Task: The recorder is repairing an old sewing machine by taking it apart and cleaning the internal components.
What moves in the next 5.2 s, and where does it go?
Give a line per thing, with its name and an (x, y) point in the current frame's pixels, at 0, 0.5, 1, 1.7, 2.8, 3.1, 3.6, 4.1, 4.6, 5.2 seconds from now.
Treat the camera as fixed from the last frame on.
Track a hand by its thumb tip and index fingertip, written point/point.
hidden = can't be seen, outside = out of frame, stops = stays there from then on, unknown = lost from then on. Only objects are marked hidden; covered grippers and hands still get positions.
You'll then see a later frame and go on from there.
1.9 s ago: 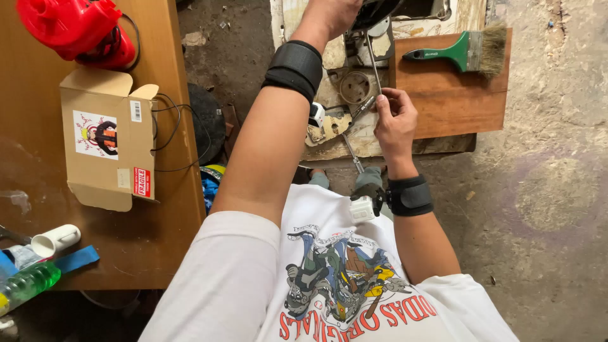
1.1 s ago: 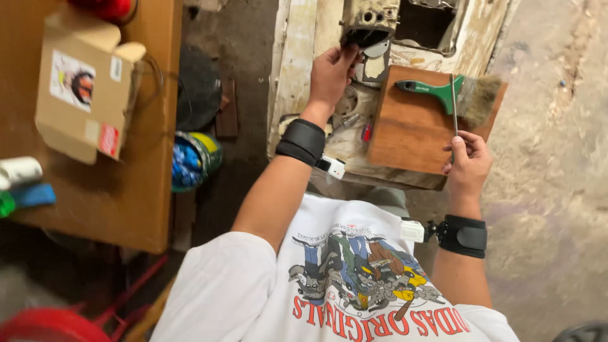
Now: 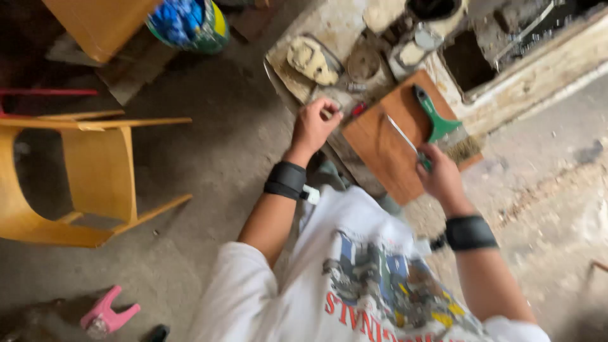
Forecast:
green-handled flathead screwdriver: (409, 143) (398, 129) (481, 133) outside outside outside outside outside outside outside
small dark screw: (335, 113) (357, 136) (457, 172) hidden hidden hidden hidden hidden hidden hidden
left hand: (341, 117)/(335, 113) (360, 141)/(356, 136) (458, 170)/(453, 169) outside outside outside (505, 112)/(489, 106) (520, 185)/(499, 186) (559, 171)/(536, 178) (573, 168)/(549, 174)
right hand: (417, 166)/(422, 153) (410, 153)/(411, 141) (495, 157)/(492, 144) outside outside outside outside outside outside outside

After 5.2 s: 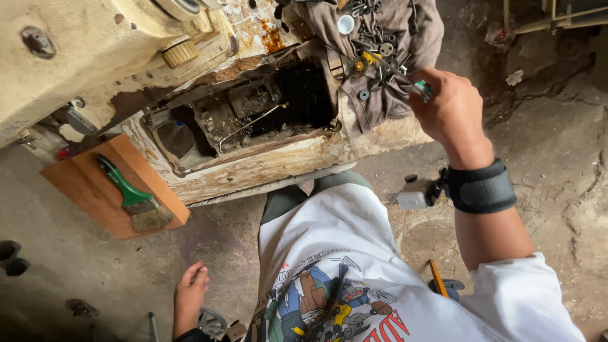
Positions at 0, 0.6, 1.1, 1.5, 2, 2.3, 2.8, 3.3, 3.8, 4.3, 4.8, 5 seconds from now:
green-handled flathead screwdriver: (403, 77) (383, 32) (349, 43) (401, 108) outside outside outside outside outside (26, 250) (148, 264) (204, 274)
left hand: (203, 267)/(202, 261) (197, 265)/(194, 259) (198, 276)/(197, 272) (160, 275)/(158, 267) outside outside outside outside outside outside outside outside
right hand: (413, 91)/(411, 77) (393, 54)/(397, 41) (367, 51)/(376, 48) (344, 142)/(347, 140) outside outside outside outside outside (19, 240)/(26, 239) (135, 265)/(142, 262) (191, 280)/(198, 277)

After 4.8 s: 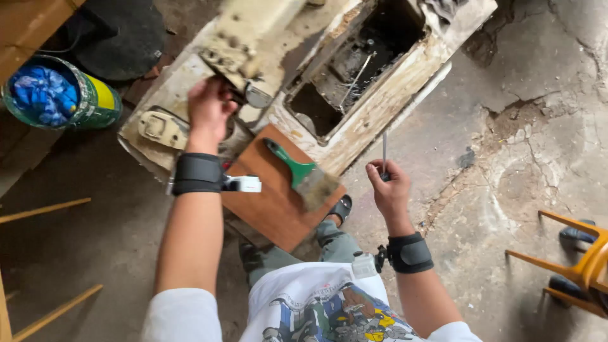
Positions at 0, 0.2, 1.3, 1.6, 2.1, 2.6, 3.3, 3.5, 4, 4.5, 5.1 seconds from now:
green-handled flathead screwdriver: (385, 157) (428, 162) outside outside outside outside outside outside outside outside (450, 44)
small metal screw: hidden hidden hidden hidden hidden hidden hidden hidden hidden outside (446, 65)
left hand: (221, 78)/(226, 82) (227, 78)/(234, 80) outside outside outside outside outside outside outside outside (441, 75)/(437, 74)
right hand: (372, 166)/(374, 167) (419, 177)/(420, 178) outside outside outside outside outside outside outside outside (456, 71)/(455, 63)

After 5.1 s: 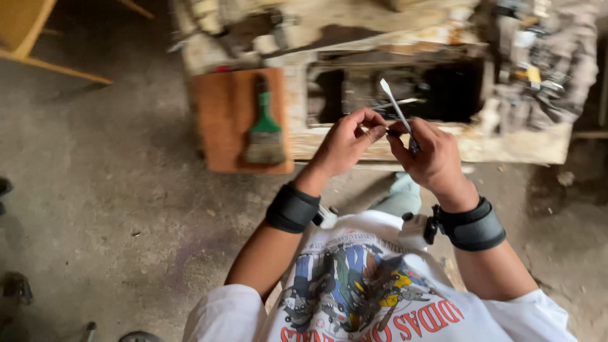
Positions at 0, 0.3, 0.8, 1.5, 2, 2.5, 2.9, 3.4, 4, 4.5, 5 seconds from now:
green-handled flathead screwdriver: (402, 116) (259, 124) (209, 46) outside outside outside outside outside outside outside hidden
small metal screw: (389, 132) (255, 140) (203, 71) outside hidden hidden hidden hidden hidden hidden hidden
left hand: (381, 137)/(383, 135) (256, 145)/(261, 139) (207, 76)/(209, 68) outside outside outside outside outside outside outside outside
right hand: (388, 142)/(391, 135) (252, 147)/(257, 142) (208, 78)/(209, 75) outside outside outside outside outside outside outside outside

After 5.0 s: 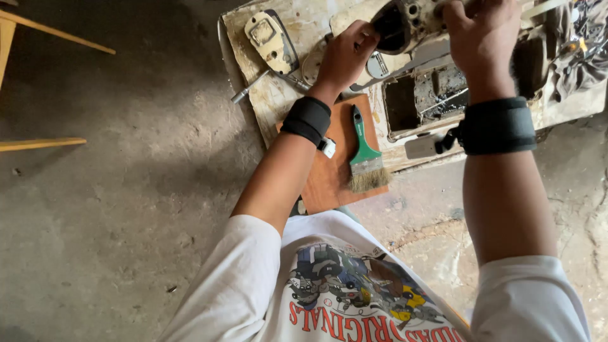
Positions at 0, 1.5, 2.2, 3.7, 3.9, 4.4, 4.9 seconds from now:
green-handled flathead screwdriver: hidden hidden hidden (584, 213) outside outside outside
left hand: (371, 36)/(373, 35) (376, 12)/(370, 25) (374, 13)/(368, 26) (354, 25)/(349, 21) (344, 33)/(340, 25) (332, 44)/(328, 34) (309, 47)/(309, 45)

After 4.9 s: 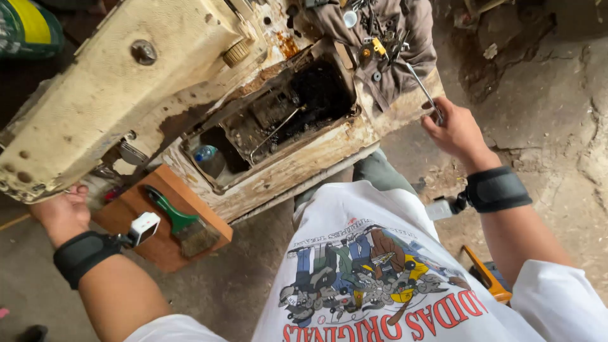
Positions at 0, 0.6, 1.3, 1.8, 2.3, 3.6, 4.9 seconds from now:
green-handled flathead screwdriver: (426, 93) (369, 13) (404, 1) (404, 27) (405, 16) (404, 17) (417, 26)
left hand: (42, 178)/(53, 168) (259, 167)/(256, 168) (380, 37)/(379, 18) (369, 76)/(377, 49) (372, 57)/(374, 25) (369, 45)/(365, 11) (366, 57)/(377, 19)
right hand: (423, 121)/(429, 111) (377, 32)/(387, 26) (407, 18)/(401, 7) (410, 45)/(407, 33) (398, 40)/(405, 26) (419, 30)/(412, 16) (432, 38)/(426, 27)

